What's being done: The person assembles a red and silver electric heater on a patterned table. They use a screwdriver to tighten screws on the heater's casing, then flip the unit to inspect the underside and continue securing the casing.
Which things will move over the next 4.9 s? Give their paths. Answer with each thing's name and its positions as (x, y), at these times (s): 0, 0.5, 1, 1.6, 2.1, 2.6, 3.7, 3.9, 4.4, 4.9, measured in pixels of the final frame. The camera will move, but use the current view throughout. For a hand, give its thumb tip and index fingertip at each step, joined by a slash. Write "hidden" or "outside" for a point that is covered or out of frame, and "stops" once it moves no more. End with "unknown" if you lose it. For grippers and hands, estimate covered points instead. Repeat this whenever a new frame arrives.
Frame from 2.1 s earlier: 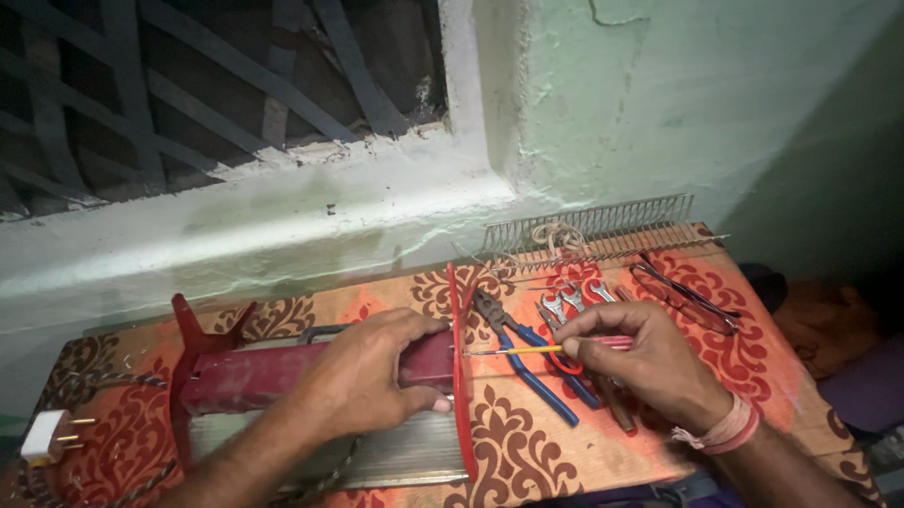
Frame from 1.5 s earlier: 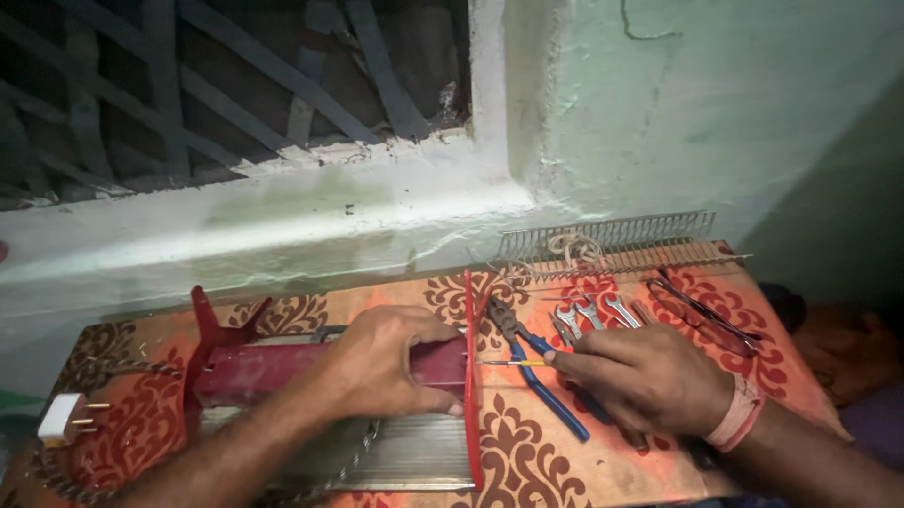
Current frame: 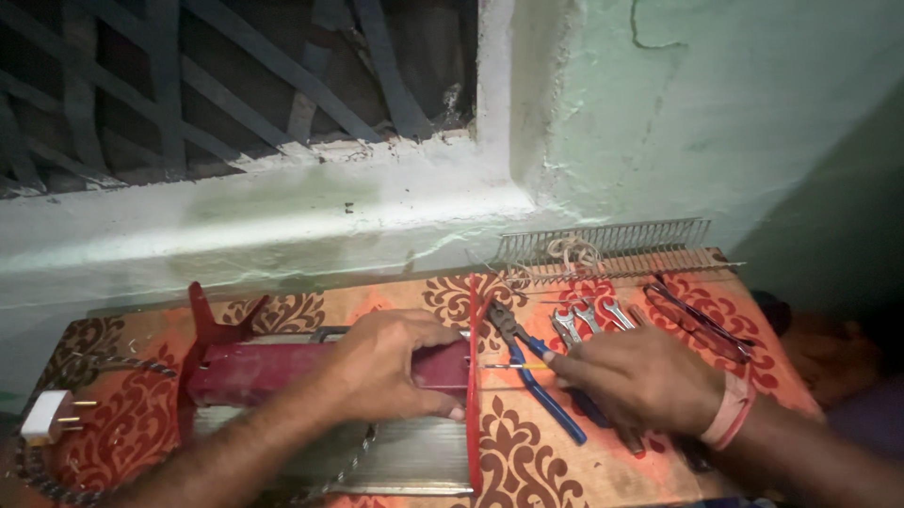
yellow screwdriver with red handle: (557, 367) (556, 371) (556, 375) (564, 384) (573, 377) (573, 377) (587, 361) (566, 364) (567, 312) (567, 312)
left hand: (448, 415)/(454, 341) (447, 419)/(455, 342) (451, 419)/(457, 339) (451, 420)/(457, 339) (451, 423)/(455, 341) (451, 425)/(455, 348) (455, 429)/(459, 342) (453, 425)/(456, 341) (407, 411)/(400, 331) (380, 388)/(373, 332)
right hand: (587, 390)/(558, 359) (603, 418)/(559, 367) (588, 389)/(558, 374) (567, 387)/(547, 396) (588, 382)/(558, 372) (581, 382)/(557, 392) (590, 379)/(570, 355) (560, 383)/(556, 361) (509, 366)/(503, 359) (520, 366)/(518, 357)

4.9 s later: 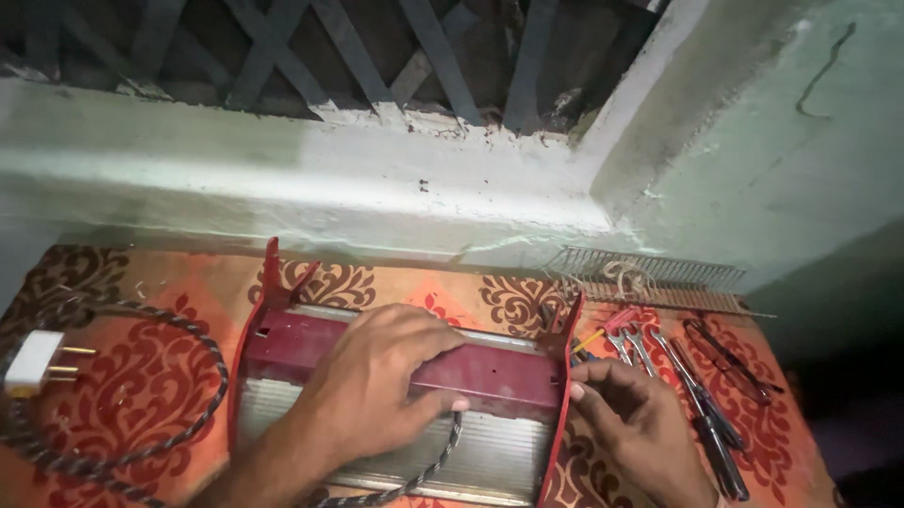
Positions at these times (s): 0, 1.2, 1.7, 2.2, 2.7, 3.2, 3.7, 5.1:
red and silver electric heater: (400, 392) (412, 383) (408, 383) (406, 381) (409, 367) (418, 367) (415, 369) (413, 383)
left hand: (457, 404)/(451, 340) (393, 415)/(392, 351) (389, 413)/(379, 331) (387, 415)/(380, 336) (396, 389)/(387, 326) (392, 397)/(385, 352) (378, 405)/(371, 372) (292, 414)/(293, 404)
right hand: (574, 392)/(567, 382) (612, 406)/(593, 368) (602, 397)/(590, 375) (597, 393)/(585, 365) (652, 339)/(646, 329) (495, 211)/(478, 211) (440, 193)/(433, 196) (434, 195)/(429, 194)

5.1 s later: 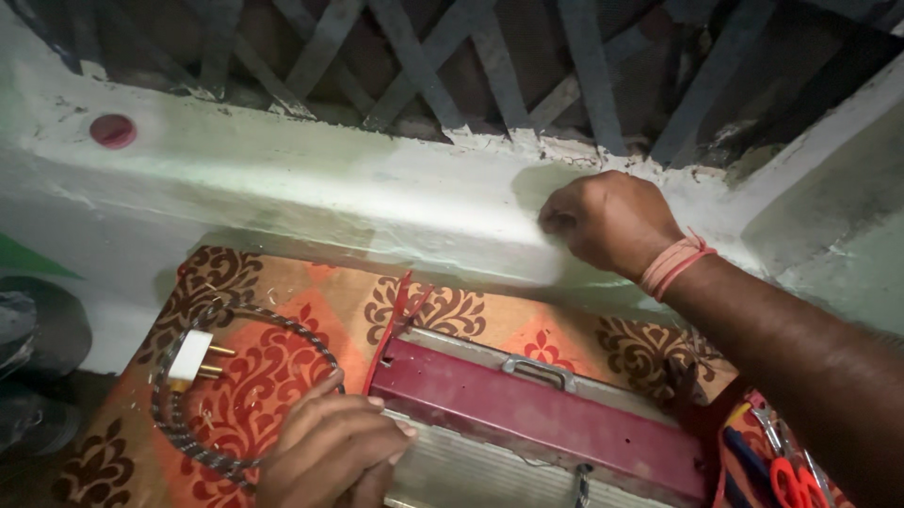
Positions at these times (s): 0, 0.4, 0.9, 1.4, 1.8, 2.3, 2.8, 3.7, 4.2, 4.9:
red and silver electric heater: (534, 437) (534, 437) (534, 437) (534, 437) (534, 437) (534, 437) (520, 455) stops
left hand: (397, 446)/(401, 439) (394, 445)/(404, 437) (399, 452)/(410, 444) outside outside outside/(662, 482) outside/(669, 419) outside/(665, 427) outside/(645, 423) outside/(634, 439)
right hand: (555, 225)/(549, 222) (555, 222)/(551, 215) (555, 233)/(556, 225) outside/(665, 507) outside outside/(784, 505) (700, 486)/(690, 461) (694, 482)/(678, 458) (690, 475)/(683, 453) (703, 494)/(727, 474)

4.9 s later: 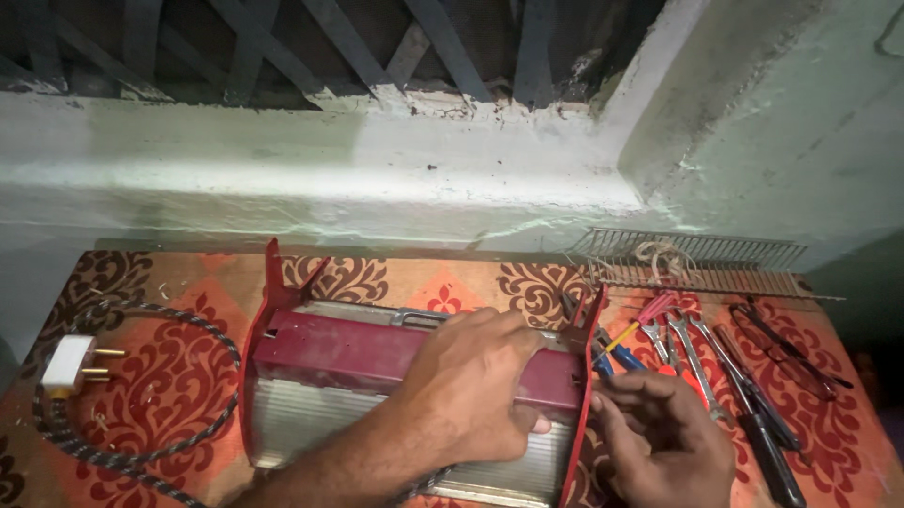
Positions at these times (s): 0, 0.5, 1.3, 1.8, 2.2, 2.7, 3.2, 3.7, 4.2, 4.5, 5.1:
left hand: (540, 429)/(525, 362) (536, 432)/(525, 364) (544, 431)/(535, 357) (535, 424)/(540, 348) (537, 428)/(541, 345) (530, 428)/(531, 342) (467, 423)/(462, 350) (281, 378)/(248, 313) (285, 385)/(250, 324) (265, 363)/(261, 322) (249, 360)/(298, 310)
right hand: (604, 403)/(622, 382) (603, 401)/(628, 371) (592, 388)/(604, 360) (588, 389)/(585, 359) (579, 392)/(581, 375) (603, 431)/(602, 423) (622, 431)/(617, 415) (627, 426)/(636, 392) (617, 441)/(610, 388) (608, 445)/(621, 360) (579, 434)/(579, 363)

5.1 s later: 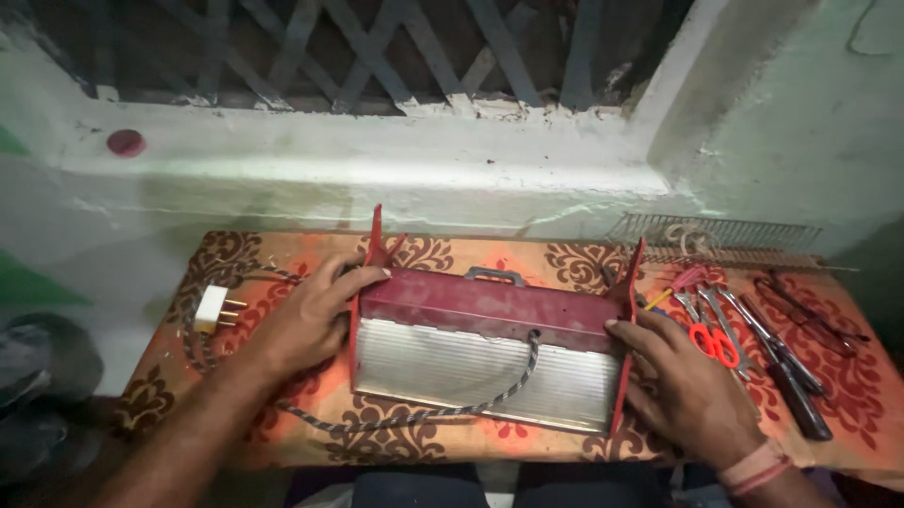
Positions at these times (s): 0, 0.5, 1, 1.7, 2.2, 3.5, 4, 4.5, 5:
red and silver electric heater: (490, 341) (492, 342) (493, 332) (486, 269) (488, 264) (485, 258) (487, 266) (495, 267) (493, 330)
left hand: (340, 313)/(384, 271) (361, 310)/(383, 275) (371, 305)/(370, 266) (354, 234)/(361, 223) (339, 237)/(365, 217) (352, 229)/(371, 215) (348, 240)/(360, 226) (365, 250)/(360, 235) (368, 317)/(368, 275)
right hand: (615, 382)/(614, 320) (628, 375)/(620, 325) (637, 343)/(632, 292) (625, 263)/(607, 245) (624, 252)/(610, 251) (628, 247)/(606, 239) (628, 258)/(613, 247) (614, 289)/(621, 231) (642, 338)/(626, 290)

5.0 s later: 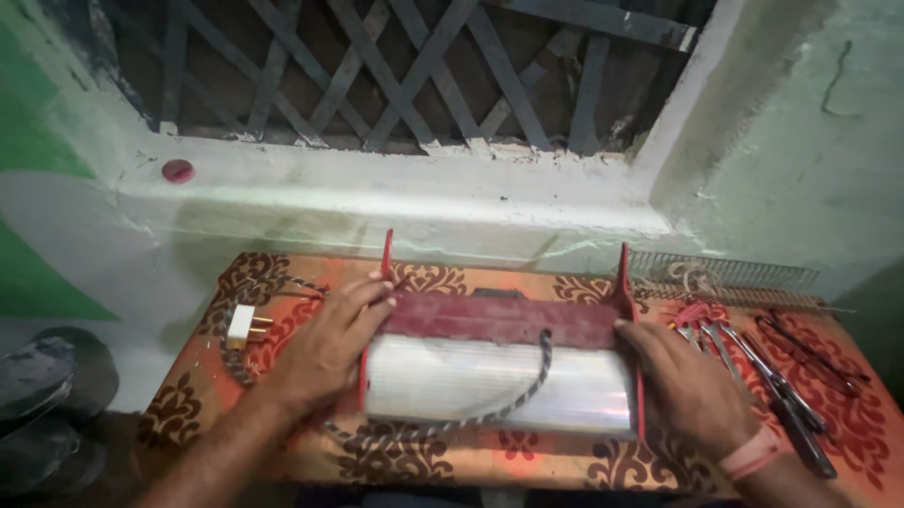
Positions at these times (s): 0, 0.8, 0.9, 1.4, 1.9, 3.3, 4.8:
left hand: (387, 339)/(389, 300) (353, 328)/(365, 301) (358, 318)/(364, 304) (366, 315)/(370, 308) (352, 312)/(354, 310) (365, 303)/(370, 325) (360, 310)/(371, 329)
right hand: (642, 367)/(626, 321) (642, 390)/(640, 342) (607, 370)/(607, 334) (390, 341)/(390, 284) (395, 348)/(394, 293) (389, 345)/(378, 292) (392, 350)/(389, 293)

